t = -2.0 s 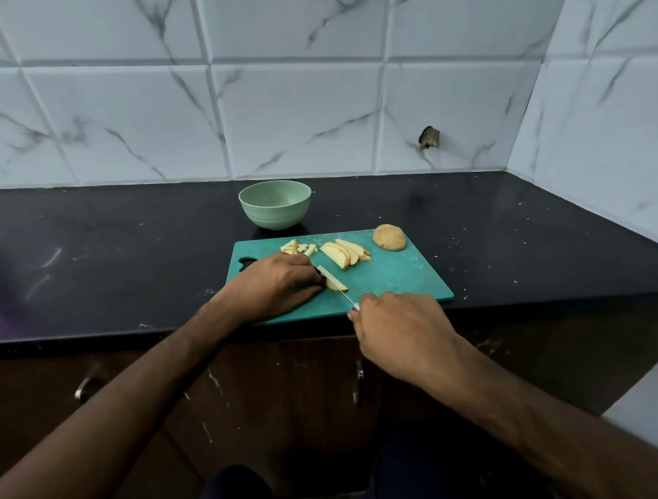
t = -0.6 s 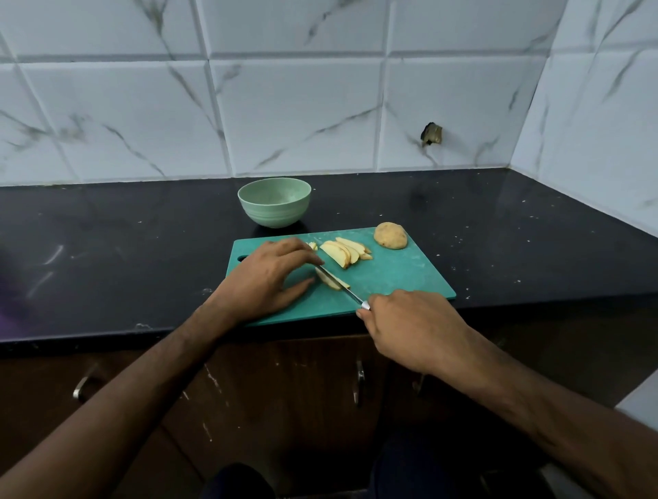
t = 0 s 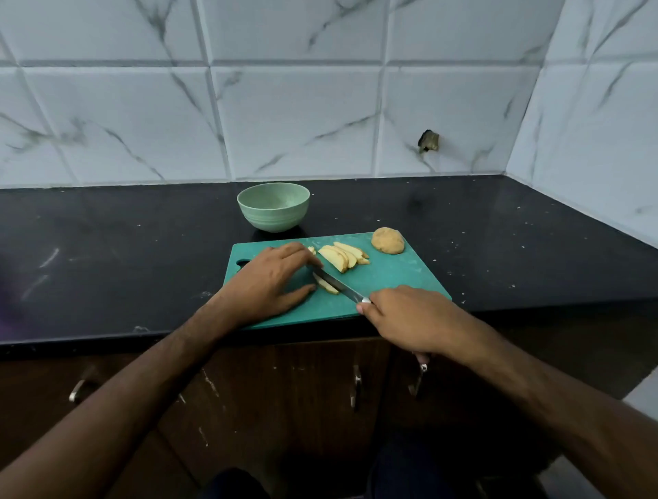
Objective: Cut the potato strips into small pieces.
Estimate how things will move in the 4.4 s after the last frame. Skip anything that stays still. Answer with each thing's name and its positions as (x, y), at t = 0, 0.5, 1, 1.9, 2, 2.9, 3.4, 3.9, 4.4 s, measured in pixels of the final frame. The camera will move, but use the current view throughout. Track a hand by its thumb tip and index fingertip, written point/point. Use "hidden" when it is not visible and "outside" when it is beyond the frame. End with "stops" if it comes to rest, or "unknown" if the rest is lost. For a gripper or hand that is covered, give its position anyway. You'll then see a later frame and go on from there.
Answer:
kitchen knife with black handle: (349, 290) (365, 262) (358, 279) (366, 283) (367, 288) (352, 300) (350, 293) (342, 294) (334, 301)
potato strip: (335, 282) (334, 282) (318, 269) (311, 264) stops
left hand: (315, 286)/(322, 265) (318, 283)/(325, 277) (308, 275)/(307, 271) (320, 292)/(325, 285) (318, 292)/(326, 286) (315, 295)/(321, 287) (313, 292)/(309, 289) (303, 280)/(295, 286) (280, 289)/(307, 292)
right hand: (356, 300)/(381, 322) (381, 270)/(400, 301) (373, 288)/(396, 314) (383, 294)/(408, 323) (383, 300)/(409, 327) (364, 310)/(389, 333) (365, 300)/(392, 326) (352, 300)/(377, 324) (343, 311)/(365, 333)

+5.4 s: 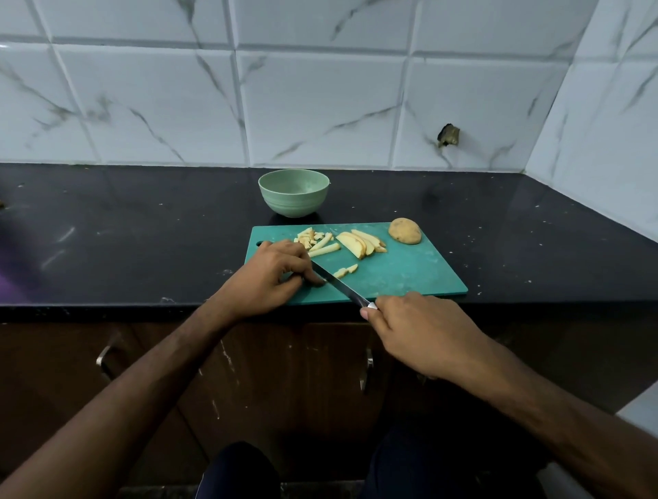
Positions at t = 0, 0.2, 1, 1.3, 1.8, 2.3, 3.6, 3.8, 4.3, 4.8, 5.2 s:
kitchen knife with black handle: (350, 292) (344, 290) (371, 288) (385, 276) (375, 269) (382, 271) (362, 276) (365, 277) (357, 278) (357, 271) (357, 277)
thin potato strip: (336, 275) (337, 274) (358, 264) (371, 257) (372, 262) stops
potato strip: (324, 250) (324, 250) (324, 251) (323, 250) (321, 259) (322, 259) (317, 262) stops
left hand: (305, 273)/(323, 282) (304, 273)/(324, 282) (297, 261)/(311, 250) (305, 257)/(310, 248) (305, 267)/(317, 257) (306, 265)/(318, 255) (304, 266)/(313, 259) (303, 268)/(313, 260) stops
right hand: (359, 304)/(381, 326) (350, 301)/(372, 320) (383, 298)/(404, 314) (400, 286)/(419, 309) (386, 277)/(405, 301) (394, 280)/(412, 305) (369, 284)/(391, 307) (373, 283)/(395, 305) (367, 286)/(388, 308) (367, 281)/(386, 304) (367, 285)/(386, 311)

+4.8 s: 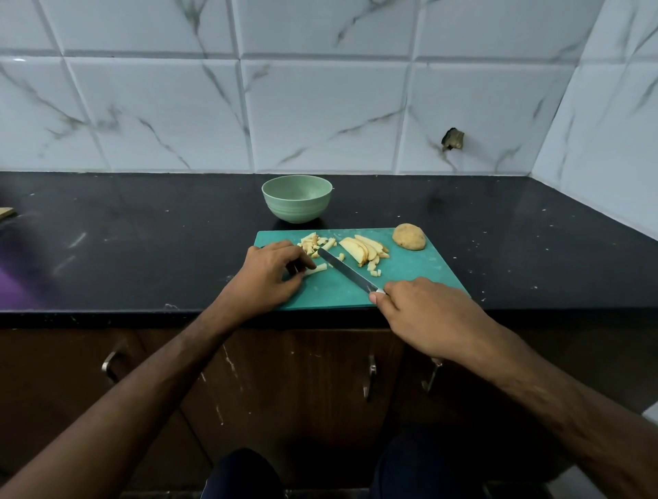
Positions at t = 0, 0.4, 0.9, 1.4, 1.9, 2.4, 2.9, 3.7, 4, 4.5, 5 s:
kitchen knife with black handle: (359, 278) (359, 283) (349, 291) (347, 286) (348, 280) (361, 269) (404, 200) (399, 193) (398, 193) stops
left hand: (302, 275)/(312, 268) (304, 276)/(312, 269) (305, 276)/(311, 269) (307, 276)/(305, 259) (307, 275)/(301, 253) (308, 276)/(302, 253) (313, 266)/(319, 258) (386, 276)/(373, 257) (385, 274)/(371, 253) (394, 262)/(374, 253) (361, 274)/(357, 271)
right hand: (368, 288)/(388, 311) (368, 292)/(389, 318) (358, 304)/(378, 327) (356, 297)/(375, 322) (357, 293)/(377, 318) (378, 279)/(395, 310) (415, 217)/(413, 248) (406, 212)/(400, 238) stops

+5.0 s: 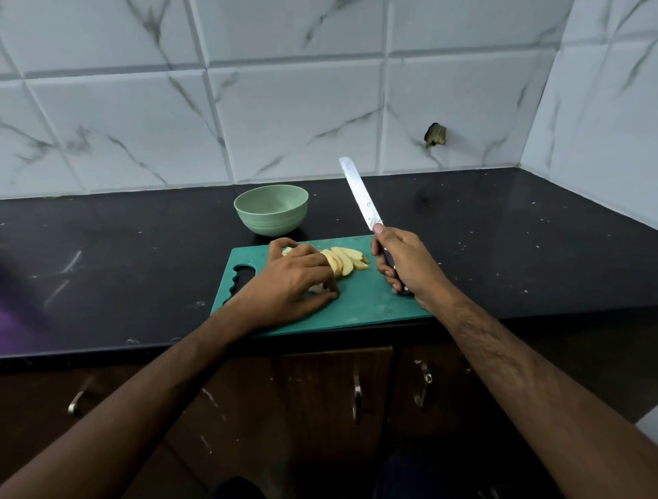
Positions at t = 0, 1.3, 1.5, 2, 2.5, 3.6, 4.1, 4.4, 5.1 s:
kitchen knife with black handle: (366, 204) (362, 204) (362, 205) (363, 204) (362, 204) (349, 277) (345, 288) (341, 294) (340, 297)
potato slice: (331, 262) (331, 262) (331, 262) (331, 262) (334, 266) (323, 287) (328, 289) (327, 289) (322, 287)
left hand: (336, 291)/(333, 288) (331, 278)/(330, 269) (333, 277)/(333, 271) (316, 249)/(319, 240) (333, 267)/(335, 258) (314, 290)/(311, 283) (318, 291)/(314, 281) (318, 292)/(314, 282) (304, 277)/(308, 266)
right hand: (376, 225)/(377, 254) (374, 226)/(375, 255) (374, 226)/(374, 256) (374, 225)/(375, 255) (374, 225)/(375, 255) (364, 287)/(382, 318) (355, 300)/(377, 328) (348, 304)/(374, 329) (346, 314)/(365, 328)

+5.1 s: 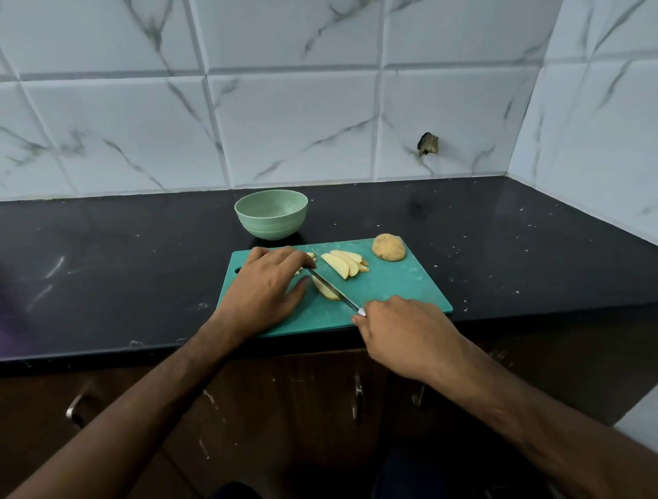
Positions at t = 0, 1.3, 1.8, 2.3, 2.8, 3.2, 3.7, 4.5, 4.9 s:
kitchen knife with black handle: (343, 297) (367, 280) (353, 298) (356, 298) (351, 305) (352, 306) (357, 307) (340, 307) (340, 308)
potato slice: (325, 288) (325, 288) (319, 295) (320, 295) (318, 297) (317, 298) (317, 297) (313, 300) (309, 302)
left hand: (308, 279)/(311, 268) (315, 288)/(326, 268) (323, 296)/(310, 290) (323, 297)/(314, 288) (315, 301)/(313, 298) (314, 303)/(315, 295) (312, 305)/(312, 301) (307, 307)/(312, 299) (296, 306)/(303, 295)
right hand: (349, 313)/(367, 328) (377, 290)/(398, 317) (364, 307)/(391, 331) (365, 307)/(392, 331) (358, 319)/(378, 338) (360, 319)/(382, 336) (369, 321)/(397, 341) (348, 321)/(370, 338) (350, 319)/(377, 340)

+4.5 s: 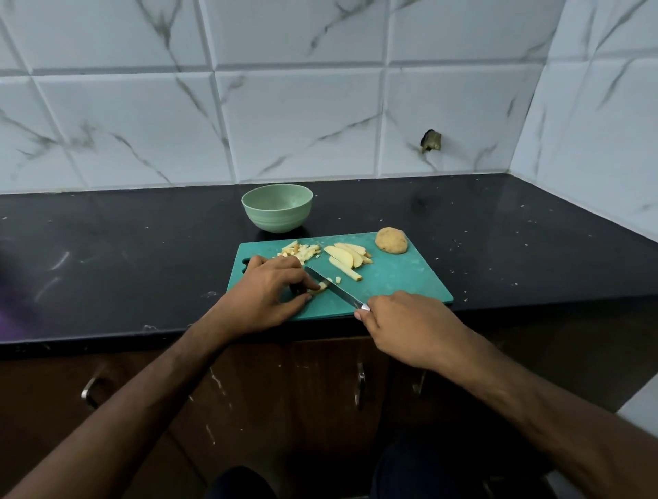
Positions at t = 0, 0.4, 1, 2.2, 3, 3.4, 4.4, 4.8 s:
kitchen knife with black handle: (345, 294) (346, 295) (338, 295) (328, 303) (320, 297) (353, 216) (360, 205) (361, 206)
left hand: (314, 294)/(318, 287) (302, 293)/(309, 283) (304, 297)/(310, 291) (302, 297)/(296, 281) (299, 294)/(295, 280) (316, 291)/(335, 279) (314, 251)/(318, 248) (326, 254)/(324, 249)
right hand: (353, 308)/(373, 325) (355, 305)/(381, 326) (347, 308)/(370, 328) (333, 315)/(353, 333) (326, 304)/(349, 328) (373, 231)/(383, 263) (373, 224)/(373, 255) (373, 225)/(372, 254)

